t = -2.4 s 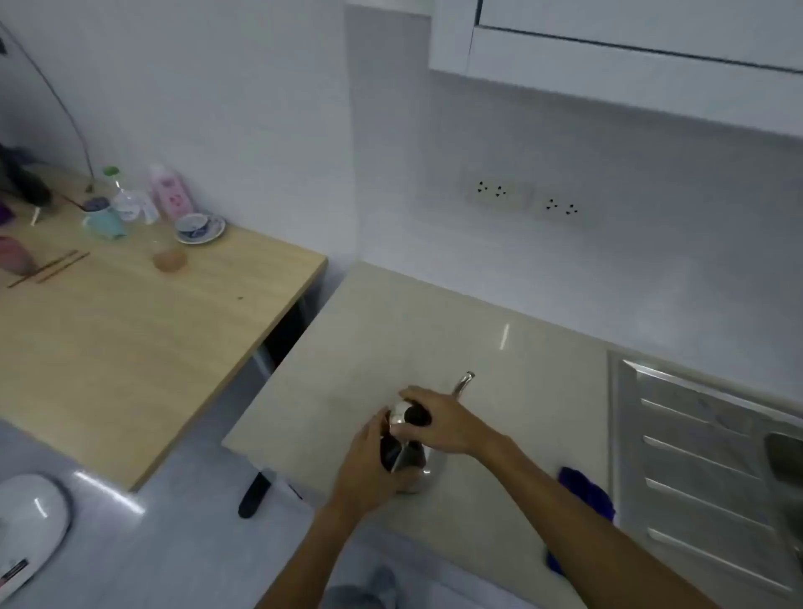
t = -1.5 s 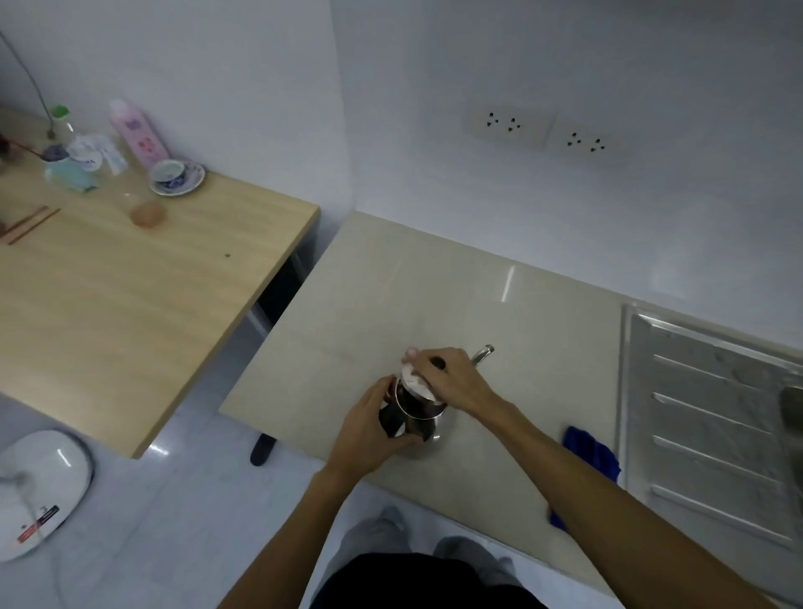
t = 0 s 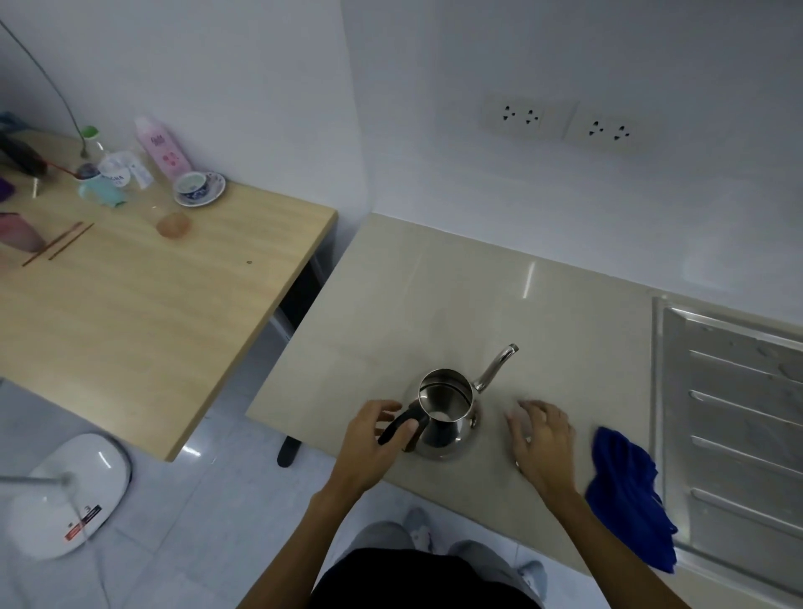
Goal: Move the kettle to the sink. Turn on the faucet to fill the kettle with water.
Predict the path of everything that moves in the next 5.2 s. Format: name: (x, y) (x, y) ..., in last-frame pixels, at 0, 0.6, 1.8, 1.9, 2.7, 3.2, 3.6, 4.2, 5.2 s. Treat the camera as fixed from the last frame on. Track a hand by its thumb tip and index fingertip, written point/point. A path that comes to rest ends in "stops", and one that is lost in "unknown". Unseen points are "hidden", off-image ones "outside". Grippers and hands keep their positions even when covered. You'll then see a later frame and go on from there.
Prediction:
stainless steel kettle with black handle: (445, 414) (445, 414) outside outside outside outside outside outside outside
steel kettle lid with black knob: (526, 431) (543, 460) stops
left hand: (413, 423)/(402, 409) (419, 424)/(408, 444) outside outside outside outside outside outside outside
right hand: (512, 415)/(522, 412) (475, 383)/(459, 391) outside outside outside outside outside outside outside

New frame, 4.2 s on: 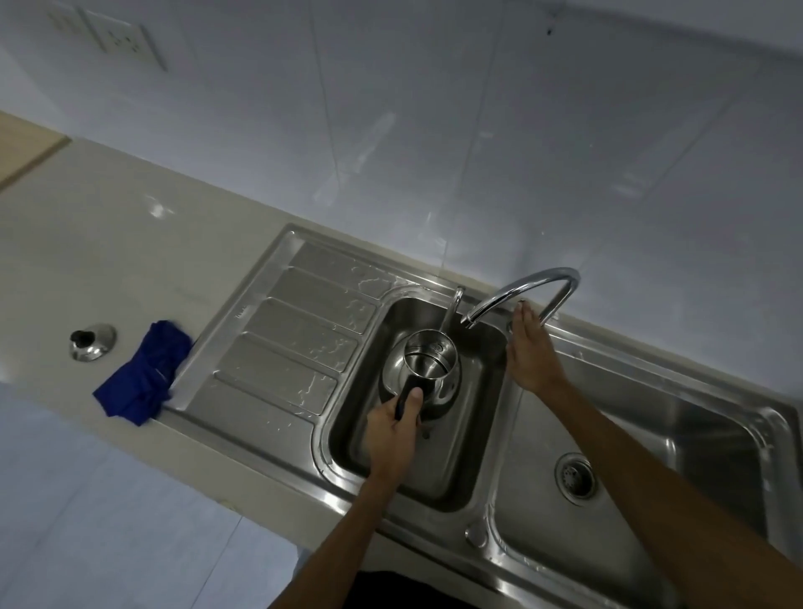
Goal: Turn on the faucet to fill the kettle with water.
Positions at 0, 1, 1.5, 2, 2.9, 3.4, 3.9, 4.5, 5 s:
stainless steel kettle with black handle: (423, 375) (448, 357) (450, 356) (455, 356) (457, 350) stops
left hand: (418, 388)/(418, 422) (442, 373)/(454, 398) (443, 382)/(452, 405) (453, 382)/(458, 407) stops
right hand: (509, 349)/(519, 314) (482, 358)/(457, 368) (487, 356)/(463, 358) (495, 350)/(474, 359) (494, 343)/(477, 349) (494, 334)/(469, 343) stops

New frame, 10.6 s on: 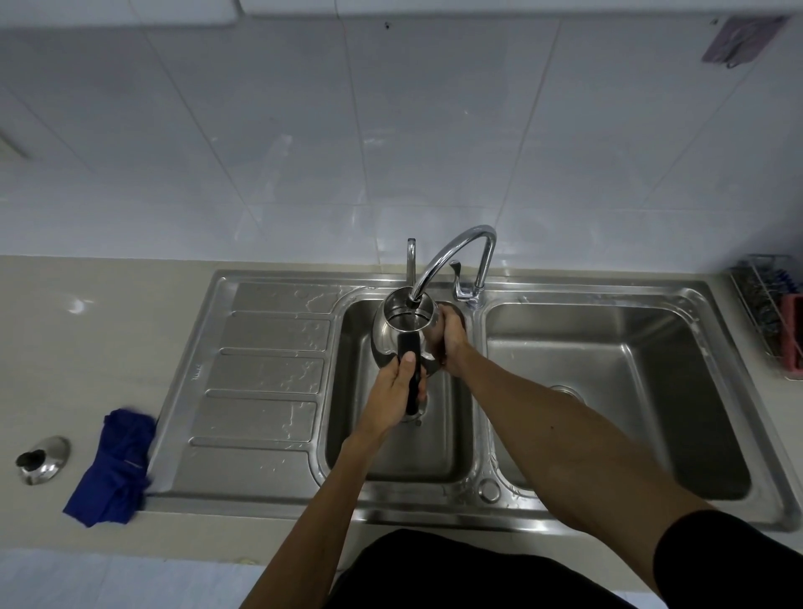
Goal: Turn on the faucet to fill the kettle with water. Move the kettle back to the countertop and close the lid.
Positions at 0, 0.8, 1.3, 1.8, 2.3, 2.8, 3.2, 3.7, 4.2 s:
stainless steel kettle with black handle: (408, 329) (407, 331) (403, 332) (401, 325) (406, 334) (410, 335) (413, 340) (394, 378) (285, 419)
left hand: (412, 354)/(425, 377) (406, 352)/(421, 378) (397, 353)/(413, 373) (394, 342)/(413, 358) (396, 352)/(407, 371) (398, 350)/(409, 372) (397, 355)/(408, 375) (381, 396)/(394, 415) (251, 446)/(259, 481)
right hand: (435, 305)/(418, 322) (436, 308)/(418, 328) (433, 310)/(416, 329) (448, 295)/(456, 283) (455, 296)/(451, 265) (459, 300)/(454, 267) (469, 315)/(459, 275) (457, 320)/(453, 288) (330, 372)/(316, 388)

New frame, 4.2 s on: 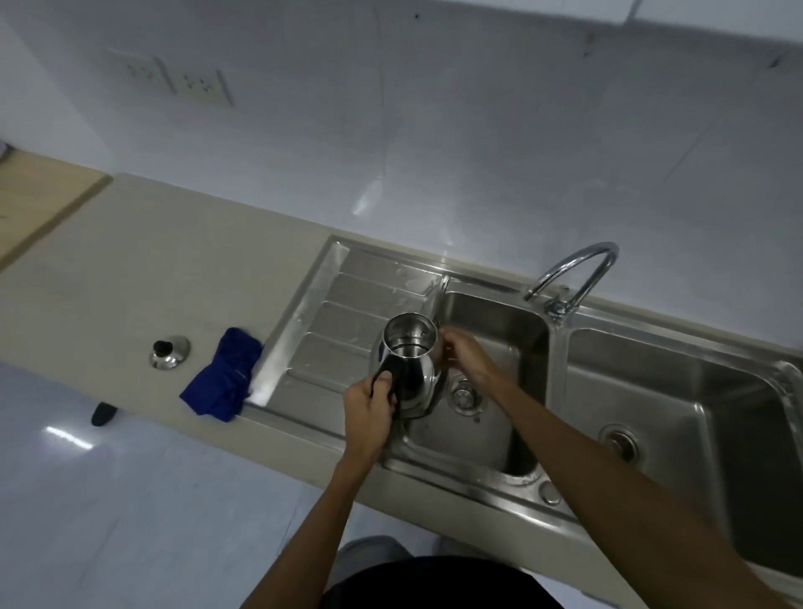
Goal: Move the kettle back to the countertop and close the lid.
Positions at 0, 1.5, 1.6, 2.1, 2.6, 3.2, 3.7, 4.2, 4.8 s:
stainless steel kettle with black handle: (408, 363) (83, 273) (81, 274) (82, 278) (65, 272) (75, 274) (62, 274) (67, 276) (70, 277)
steel kettle lid with black knob: (169, 352) (169, 352) (169, 352) (169, 352) (169, 352) (167, 335) (76, 248) (85, 258) (100, 264)
left hand: (386, 372)/(392, 401) (30, 273)/(26, 295) (21, 265)/(28, 290) (33, 283)/(31, 291) (48, 290)/(60, 251) (66, 292)/(71, 248) (62, 289)/(55, 242) (63, 287)/(70, 247) (68, 292)/(66, 247)
right hand: (444, 337)/(429, 347) (130, 259)/(131, 262) (132, 262)/(130, 263) (134, 270)/(128, 272) (148, 336)/(171, 325) (148, 339)/(159, 326) (50, 243)/(57, 232) (55, 249)/(61, 239) (65, 250)/(73, 240)

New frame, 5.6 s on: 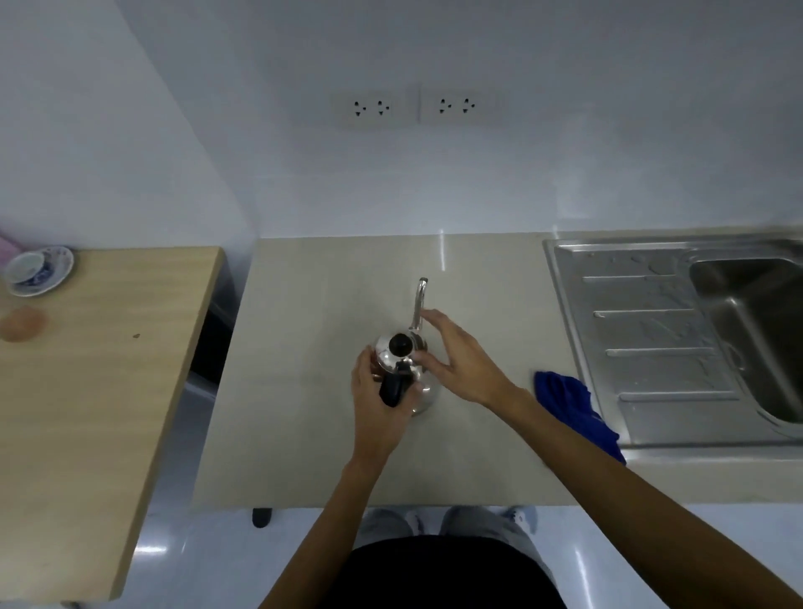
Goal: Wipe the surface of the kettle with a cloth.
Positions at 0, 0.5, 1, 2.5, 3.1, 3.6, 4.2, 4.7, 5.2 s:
stainless steel kettle with black handle: (405, 374) (418, 374) (427, 376) (427, 371) (429, 371) (430, 369) (430, 364) (419, 380) (422, 368)
steel kettle lid with black knob: (400, 349) (400, 349) (400, 349) (400, 349) (400, 349) (400, 349) (410, 350) (397, 367) (403, 357)
blue cloth: (576, 409) (578, 409) (567, 385) (456, 339) (462, 357) (459, 356) (489, 352) (484, 414) (469, 346)
left hand: (423, 384)/(382, 345) (402, 343)/(403, 330) (405, 343)/(403, 331) (406, 336)/(410, 329) (407, 338)/(409, 332) (415, 337)/(411, 330) (419, 329)/(425, 312) (399, 344)/(412, 323) (404, 330)/(424, 309)
right hand: (417, 351)/(421, 313) (545, 428)/(556, 408) (545, 397)/(554, 377) (423, 321)/(416, 323) (443, 347)/(437, 342) (441, 348)/(434, 344) (465, 333)/(453, 345) (466, 388)/(451, 398) (462, 333)/(445, 330)

